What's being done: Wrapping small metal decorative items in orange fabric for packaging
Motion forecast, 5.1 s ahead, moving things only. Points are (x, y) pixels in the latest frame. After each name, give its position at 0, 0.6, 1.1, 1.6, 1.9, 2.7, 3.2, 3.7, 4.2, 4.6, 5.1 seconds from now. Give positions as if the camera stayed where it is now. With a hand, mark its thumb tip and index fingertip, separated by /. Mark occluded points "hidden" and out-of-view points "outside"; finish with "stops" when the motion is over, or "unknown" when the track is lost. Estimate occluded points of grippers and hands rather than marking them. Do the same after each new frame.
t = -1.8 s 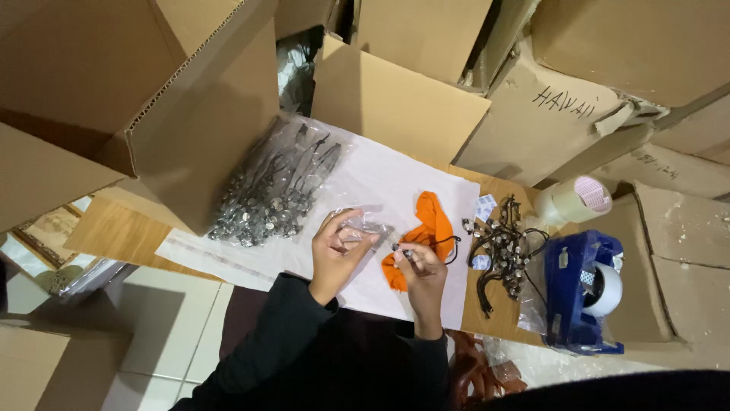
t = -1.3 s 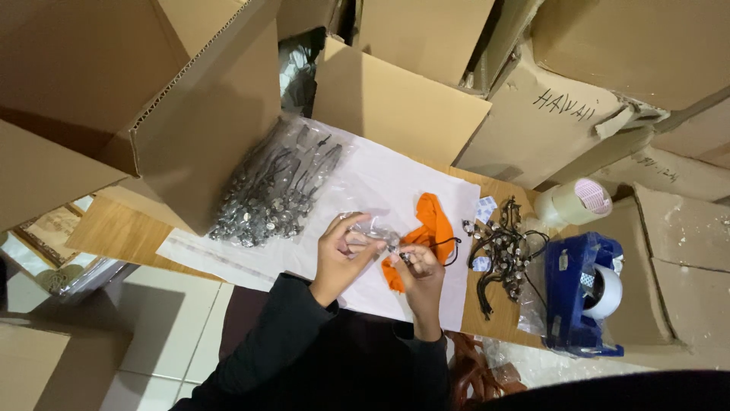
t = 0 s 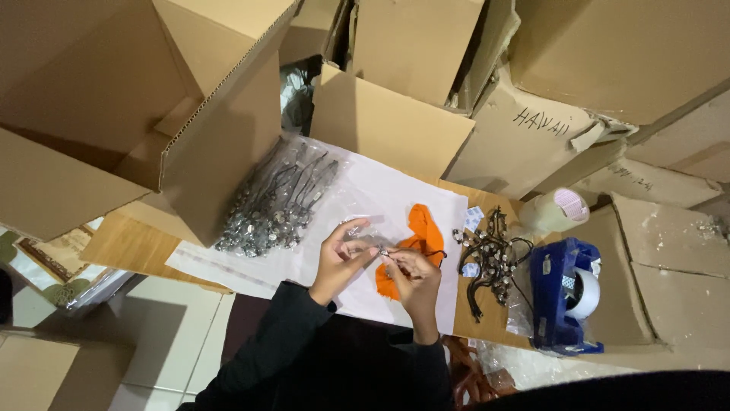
black cord bracelet with silver beads: (399, 258) (398, 258) (404, 257) (426, 251) (427, 256) (450, 229) (455, 168) (440, 171) (451, 171) (448, 170) (445, 171)
small clear plastic bag: (365, 237) (365, 237) (369, 231) (398, 240) (406, 248) (424, 227) (425, 177) (420, 176) (414, 184) (415, 188) (416, 191)
left hand: (377, 251)/(364, 218) (376, 251)/(365, 217) (383, 259)/(366, 219) (404, 253)/(413, 246) (406, 243)/(417, 239) (420, 229)/(438, 205) (422, 182)/(435, 137) (416, 177)/(425, 128) (425, 196)/(437, 185) (430, 201)/(432, 195) (440, 214)/(437, 183)
right hand: (382, 260)/(388, 257) (382, 261)/(388, 258) (395, 252)/(402, 250) (410, 249)/(421, 253) (413, 252)/(416, 243) (437, 231)/(439, 218) (447, 169)/(448, 165) (437, 188)/(435, 173) (438, 178)/(435, 180) (445, 177)/(436, 169) (440, 182)/(437, 173)

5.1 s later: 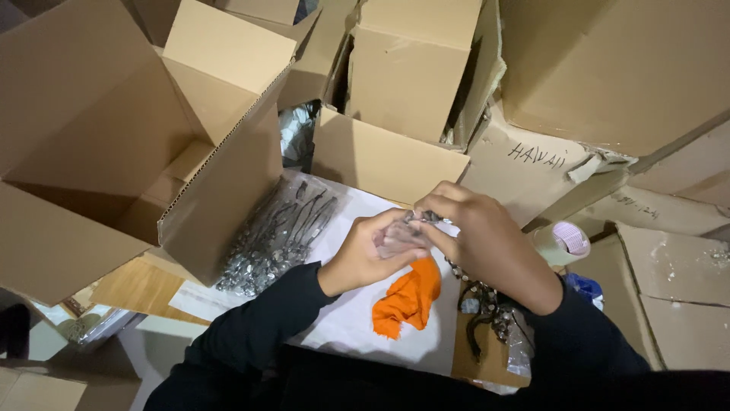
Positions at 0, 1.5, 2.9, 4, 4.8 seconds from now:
black cord bracelet with silver beads: (425, 216) (430, 222) (435, 227) (422, 233) (417, 226)
left hand: (424, 256)/(421, 225) (415, 234)/(397, 220) (413, 231)/(403, 206) (405, 242)/(413, 228) (411, 250)/(419, 224)
right hand: (421, 226)/(418, 218) (432, 217)/(423, 214) (431, 225)/(431, 221) (428, 239)/(419, 234) (427, 226)/(417, 217)

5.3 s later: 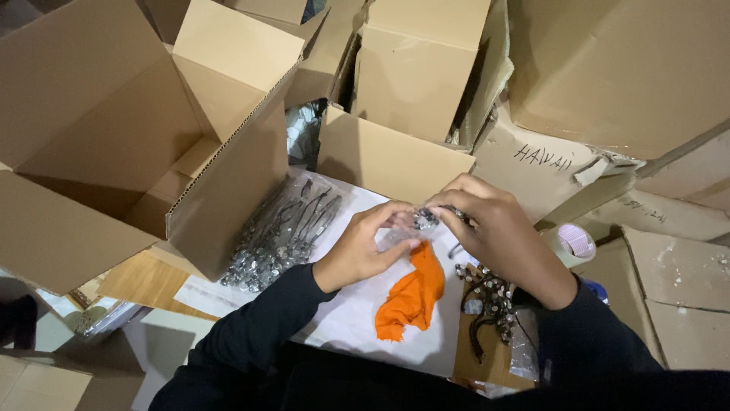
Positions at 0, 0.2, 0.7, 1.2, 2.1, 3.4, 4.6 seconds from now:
black cord bracelet with silver beads: (429, 218) (425, 216) (423, 208) (424, 216) (414, 216) (419, 219) (405, 237)
small clear plastic bag: (400, 233) (400, 229) (399, 217) (403, 225) (397, 227) (403, 226) (400, 234)
left hand: (416, 244)/(416, 214) (419, 244)/(412, 206) (406, 221)/(417, 209) (414, 225)/(423, 211) (407, 226)/(417, 214) (408, 246)/(399, 206) (384, 247)/(380, 212)
right hand: (433, 208)/(427, 208) (437, 213)/(428, 211) (437, 216)/(430, 211) (426, 215)/(423, 213) (443, 216)/(436, 217) (441, 222)/(442, 210) (434, 228)/(441, 231)

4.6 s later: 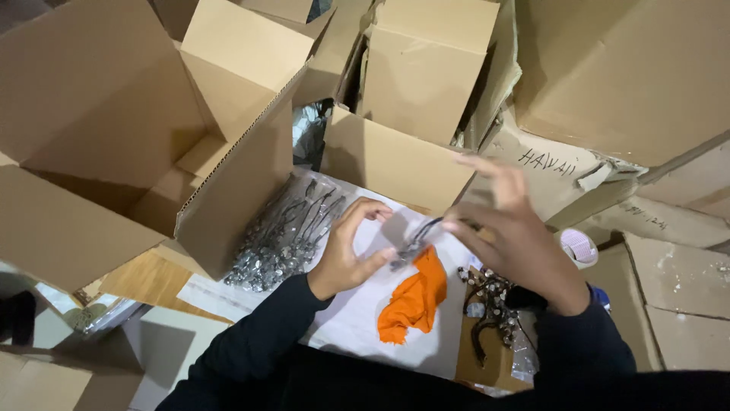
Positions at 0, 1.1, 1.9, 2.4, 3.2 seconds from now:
black cord bracelet with silver beads: (415, 240) (394, 262) (391, 254) (389, 247) (391, 259)
small clear plastic bag: (411, 236) (396, 256) (399, 235) (393, 243) (390, 255)
left hand: (394, 250)/(389, 214) (371, 225)/(377, 216) (403, 238)/(401, 238) (395, 247)/(384, 227) (377, 235)/(368, 221)
right hand: (445, 232)/(452, 235) (425, 231)/(433, 226) (411, 238)/(429, 192) (416, 234)/(412, 232) (634, 324)/(634, 325)

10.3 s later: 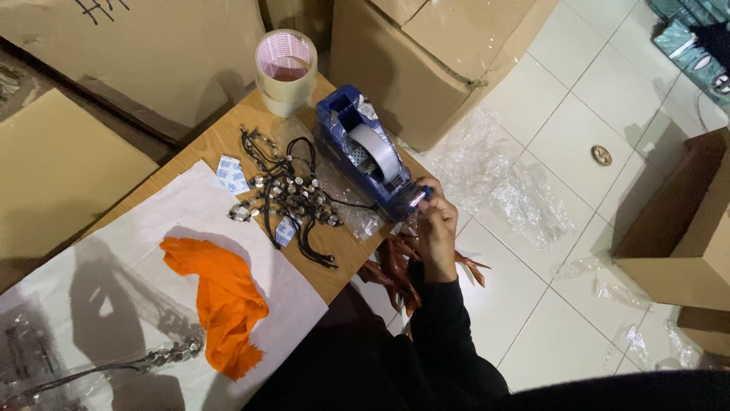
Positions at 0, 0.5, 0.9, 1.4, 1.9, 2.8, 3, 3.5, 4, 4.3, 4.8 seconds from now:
black cord bracelet with silver beads: hidden hidden hidden (149, 324) (136, 347) (115, 360) (117, 355) (89, 345) outside outside outside
small clear plastic bag: hidden hidden hidden (139, 324) (123, 346) (98, 357) (99, 349) (77, 339) outside outside outside
small piece of clear tape: (417, 198) (420, 199) (403, 225) (195, 320) (43, 385) (24, 371) (34, 360) hidden hidden hidden hidden
right hand: (419, 205)/(426, 220) (432, 213)/(426, 221) (403, 227)/(403, 223) (203, 324)/(206, 311) (51, 388)/(41, 386) (30, 366)/(23, 364) (20, 369)/outside (5, 350)/(15, 347) (56, 369)/(28, 352) (171, 301)/(167, 286) (295, 235)/(294, 227)

